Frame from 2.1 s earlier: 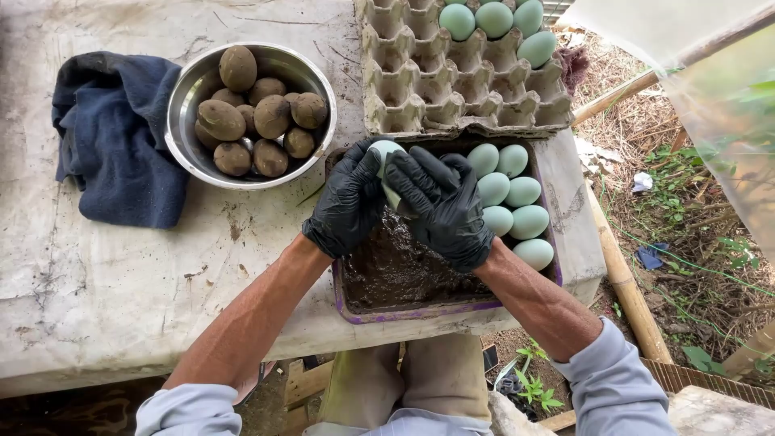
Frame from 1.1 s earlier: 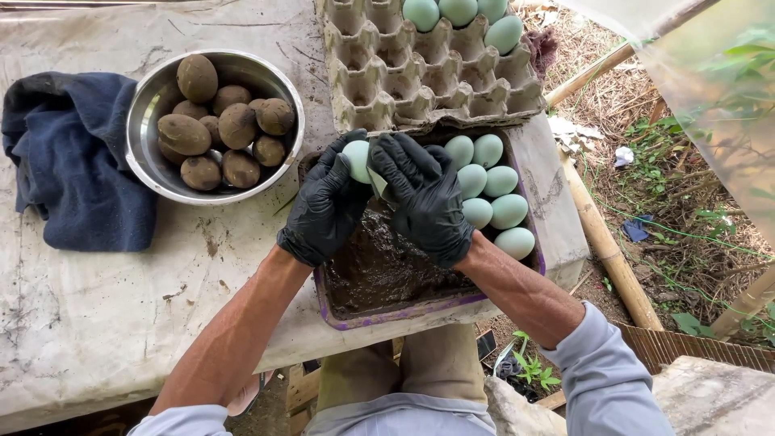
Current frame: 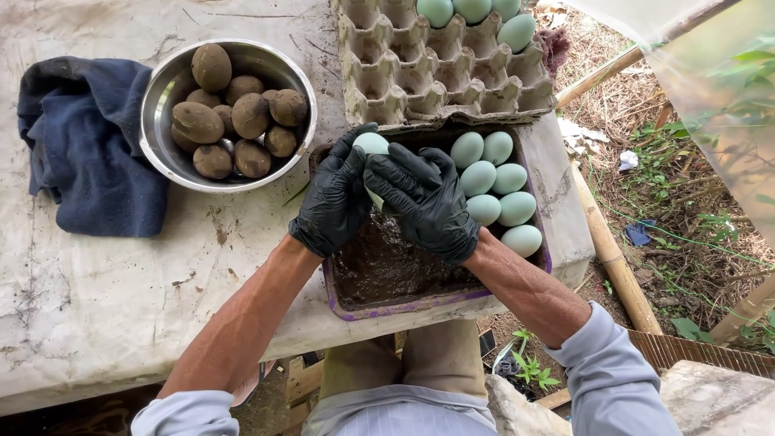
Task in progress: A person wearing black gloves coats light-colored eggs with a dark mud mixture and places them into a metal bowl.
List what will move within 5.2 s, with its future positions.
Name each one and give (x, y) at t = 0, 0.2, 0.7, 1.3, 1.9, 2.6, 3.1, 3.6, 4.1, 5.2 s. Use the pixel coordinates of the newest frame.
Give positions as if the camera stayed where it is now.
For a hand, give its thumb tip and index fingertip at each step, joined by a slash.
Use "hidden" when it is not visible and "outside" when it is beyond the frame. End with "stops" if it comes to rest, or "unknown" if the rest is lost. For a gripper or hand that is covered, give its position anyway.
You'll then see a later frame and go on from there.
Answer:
small piece of sandpaper: (375, 194) (381, 186) (393, 169) (377, 194) (392, 174) (377, 198) (371, 202) (395, 172) (377, 189) (373, 195)
right hand: (391, 208)/(365, 172) (395, 209)/(373, 161) (401, 194)/(385, 142) (395, 205)/(368, 171) (405, 195)/(385, 147) (396, 194)/(371, 177) (388, 195)/(363, 186) (400, 182)/(387, 146) (388, 200)/(366, 166) (385, 208)/(369, 173)

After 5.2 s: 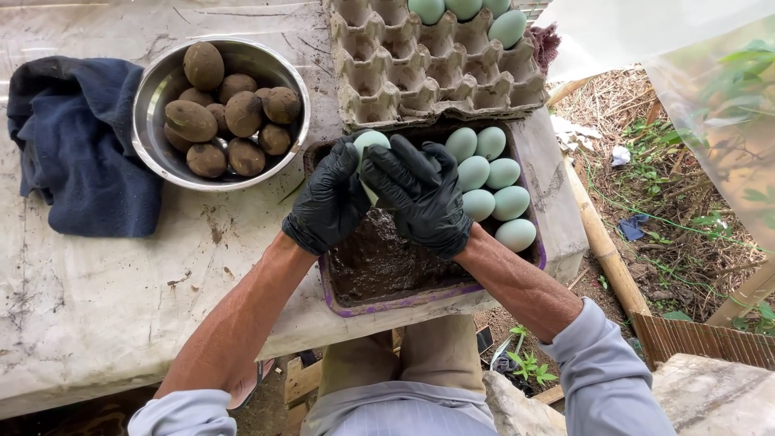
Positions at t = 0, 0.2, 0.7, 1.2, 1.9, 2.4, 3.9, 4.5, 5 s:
small piece of sandpaper: (369, 191) (373, 190) (392, 169) (395, 166) (388, 172) (381, 186) (382, 174) (393, 171) (400, 165)
left hand: (350, 144)/(369, 133) (355, 146)/(373, 135) (366, 151)/(381, 132) (376, 157)/(383, 129) (364, 148)/(377, 121) (355, 143)/(374, 122) (369, 150)/(380, 126) (362, 148)/(378, 135) (360, 146)/(381, 130)
right hand: (382, 204)/(364, 170) (386, 209)/(368, 164) (398, 201)/(388, 142) (404, 183)/(388, 140) (405, 210)/(383, 146) (407, 224)/(376, 163) (394, 190)/(374, 155) (400, 188)/(385, 143) (412, 191)/(394, 138)

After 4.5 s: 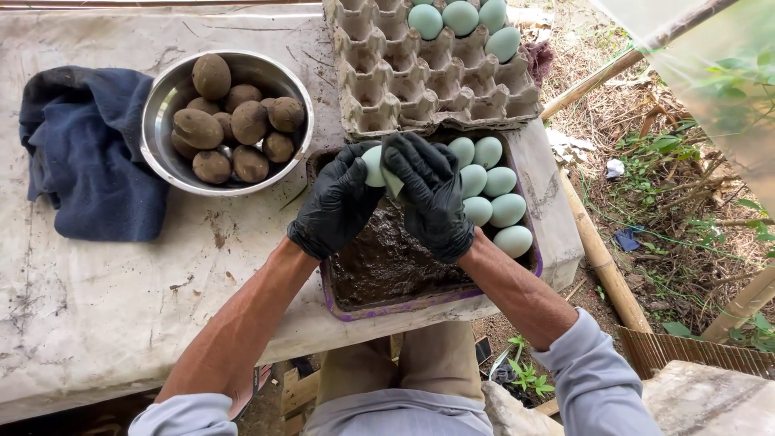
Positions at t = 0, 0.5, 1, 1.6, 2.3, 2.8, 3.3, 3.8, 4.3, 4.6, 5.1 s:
small piece of sandpaper: (392, 177) (399, 172) (392, 179) (389, 176) (394, 176) (392, 182) (392, 183) (403, 166) (400, 165) (401, 171) (377, 203)
left hand: (362, 155)/(377, 143) (361, 153)/(381, 138) (364, 159)/(380, 130) (376, 166)/(385, 136) (376, 162)/(382, 132) (369, 159)/(380, 128) (376, 163)/(383, 133) (382, 164)/(385, 136) (381, 165)/(385, 136) (379, 163)/(389, 137) (358, 156)/(377, 135)
right hand: (399, 193)/(385, 150) (410, 197)/(393, 145) (400, 203)/(385, 152) (407, 192)/(380, 151) (404, 201)/(385, 150) (395, 197)/(382, 158) (395, 201)/(384, 156) (401, 173)/(387, 136) (394, 183)/(385, 137) (405, 192)/(386, 144) (404, 232)/(372, 186)

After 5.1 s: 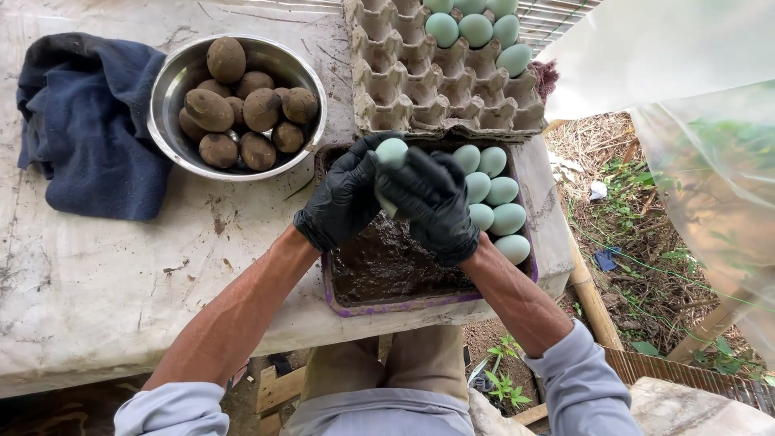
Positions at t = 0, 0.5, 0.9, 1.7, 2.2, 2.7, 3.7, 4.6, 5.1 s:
pale blue-green egg: (391, 157) (388, 155) (398, 176) (394, 176) (394, 163) (388, 156) (390, 164) (383, 155) (378, 154)
small piece of sandpaper: (386, 200) (385, 201) (415, 172) (401, 181) (389, 201) (386, 201) (402, 178) (399, 171) (404, 167)
left hand: (372, 151)/(390, 133) (371, 148)/(389, 132) (388, 156)/(403, 137) (385, 154)/(403, 141) (383, 158)/(400, 138) (370, 145)/(390, 132) (382, 149)/(399, 136) (386, 156)/(390, 130) (373, 149)/(373, 133)
right hand: (411, 231)/(382, 183) (405, 229)/(380, 183) (414, 183)/(402, 143) (411, 203)/(393, 157) (410, 232)/(380, 182) (405, 230)/(380, 183) (407, 206)/(398, 158) (410, 206)/(395, 149) (410, 198)/(393, 148)

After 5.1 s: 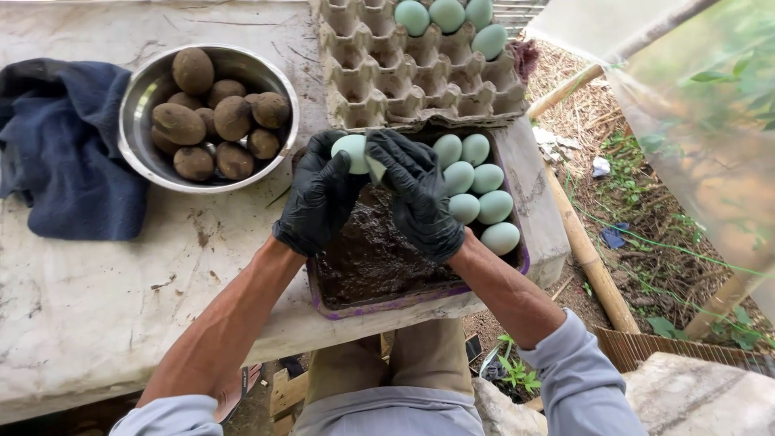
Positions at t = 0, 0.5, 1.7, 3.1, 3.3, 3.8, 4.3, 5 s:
pale blue-green egg: (352, 154) (353, 154) (382, 172) (487, 239) (486, 239) (477, 240) (473, 241) (470, 242)
small piece of sandpaper: (375, 166) (360, 196) (550, 137) (521, 177) (521, 176) (520, 172) (544, 169) (562, 162)
left hand: (345, 150)/(346, 133) (340, 145)/(361, 129) (376, 171)/(372, 141) (503, 251)/(503, 220) (500, 243)/(500, 218) (496, 229)/(494, 215) (494, 224)/(491, 219) (489, 244)/(488, 222)
right hand: (384, 197)/(363, 147) (365, 194)/(361, 172) (520, 152)/(524, 131) (521, 179)/(520, 162) (522, 180)/(518, 163) (525, 182)/(522, 164) (545, 184)/(540, 165) (553, 166)/(555, 156)

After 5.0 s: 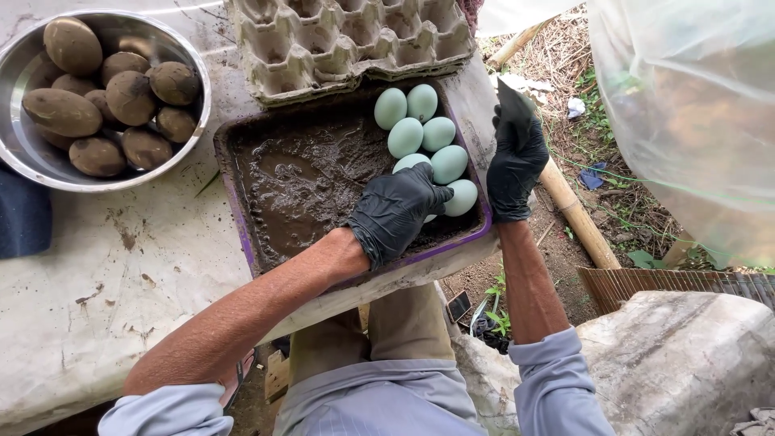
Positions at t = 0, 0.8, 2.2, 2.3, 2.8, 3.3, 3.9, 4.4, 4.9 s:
pale blue-green egg: (425, 207) (422, 203) (422, 203) (422, 203) (404, 208) (389, 212) (313, 200) (289, 153) (296, 157)
small piece of sandpaper: (512, 107) (493, 110) (468, 121) stops
left hand: (446, 206)/(444, 182) (411, 162)/(413, 151) (383, 178)/(395, 147) (406, 195)/(427, 162) (423, 198)/(417, 194) (378, 217)/(376, 196) (311, 175)/(311, 164) (284, 146)/(272, 137) (305, 153)/(306, 130)
right hand: (506, 112)/(506, 101) (501, 108)/(540, 80) (512, 107)/(513, 89) (513, 105)/(512, 88) (508, 106)/(505, 90) (504, 106)/(500, 91) (502, 105)/(495, 92) stops

